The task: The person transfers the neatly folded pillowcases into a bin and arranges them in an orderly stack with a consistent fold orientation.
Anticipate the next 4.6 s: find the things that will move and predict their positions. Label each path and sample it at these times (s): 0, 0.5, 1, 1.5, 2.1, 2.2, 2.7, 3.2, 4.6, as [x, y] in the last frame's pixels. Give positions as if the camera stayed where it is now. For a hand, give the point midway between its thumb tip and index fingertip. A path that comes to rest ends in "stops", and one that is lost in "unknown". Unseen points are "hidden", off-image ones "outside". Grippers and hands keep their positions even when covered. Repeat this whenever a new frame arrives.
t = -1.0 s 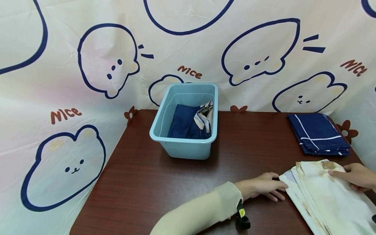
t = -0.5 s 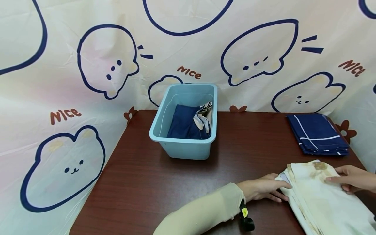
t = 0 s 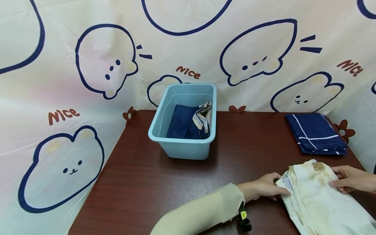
folded white floral pillowcase: [325, 201] [322, 198] [316, 199] [314, 198] [311, 196] [311, 195] [305, 192] [299, 188] [285, 176]
left hand: [285, 188] [286, 191] [280, 191] [283, 188] [279, 189] [278, 187] [273, 183] [267, 175] [255, 161]
right hand: [321, 179] [319, 175] [320, 174] [323, 179] [320, 176] [320, 175] [315, 170] [311, 165] [303, 156]

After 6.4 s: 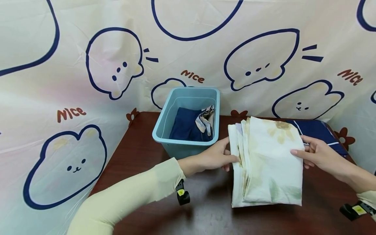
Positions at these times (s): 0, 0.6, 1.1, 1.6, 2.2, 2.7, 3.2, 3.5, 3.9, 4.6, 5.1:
folded white floral pillowcase: [267, 161] [261, 153] [257, 147] [251, 139] [245, 133] [240, 128] [234, 123] [230, 120] [226, 117] [219, 114] [211, 110]
left hand: [237, 146] [231, 138] [227, 133] [221, 124] [214, 116] [208, 111] [203, 106] [198, 103] [194, 100] [188, 96] [181, 93]
right hand: [290, 142] [284, 134] [280, 127] [274, 119] [268, 111] [263, 107] [257, 103] [253, 100] [248, 97] [241, 95] [233, 92]

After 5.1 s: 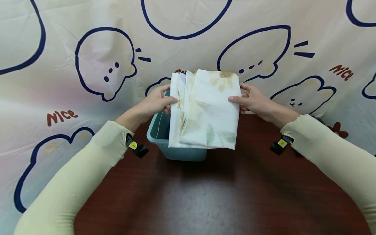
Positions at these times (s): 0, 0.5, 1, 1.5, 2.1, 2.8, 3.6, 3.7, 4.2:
folded white floral pillowcase: [204, 109] [197, 105] [188, 100] [182, 99] [183, 104] [183, 107] [184, 111] stops
left hand: [173, 93] [167, 88] [159, 83] [155, 81] [157, 88] [158, 91] [159, 97] [160, 97] [160, 100]
right hand: [226, 90] [217, 87] [207, 84] [201, 84] [201, 91] [200, 94] [201, 100] stops

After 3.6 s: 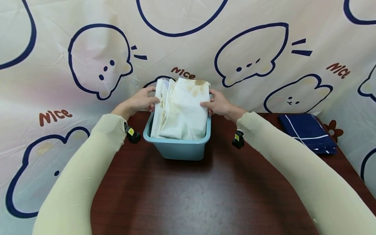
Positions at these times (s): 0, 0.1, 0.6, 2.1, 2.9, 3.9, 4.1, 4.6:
folded white floral pillowcase: [181, 110] [182, 110] [180, 112] [184, 114] [180, 118] [192, 121] stops
left hand: [156, 95] [156, 96] [157, 99] [158, 104] [159, 105] [160, 106] [159, 105] [158, 103]

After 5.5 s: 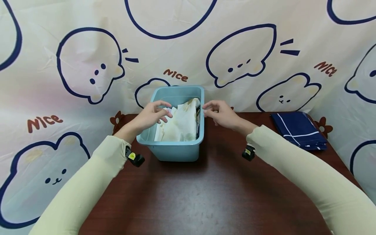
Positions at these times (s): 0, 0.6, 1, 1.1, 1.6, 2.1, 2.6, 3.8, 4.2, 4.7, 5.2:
left hand: [166, 109] [176, 116] [182, 121] [184, 121] [193, 124] [201, 128] [209, 131] [234, 147] [235, 152] [233, 155] [233, 157]
right hand: [199, 110] [209, 116] [216, 121] [218, 122] [226, 124] [232, 125] [236, 126] [255, 127] [262, 128] [270, 130] [281, 133]

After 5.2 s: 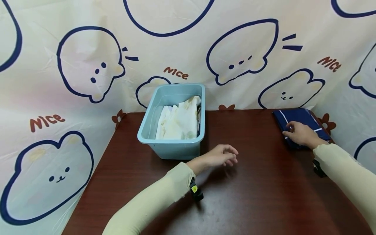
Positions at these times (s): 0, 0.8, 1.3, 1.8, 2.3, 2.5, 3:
folded navy pillowcase with white stripes: [301, 127] [300, 128] [292, 131] [286, 136] [276, 143] stops
left hand: [233, 155] [233, 157] [235, 156] [236, 156] [239, 156] [242, 156] [249, 154]
right hand: [283, 130] [285, 140] [279, 145] [270, 150] [260, 158] [259, 158] [261, 151]

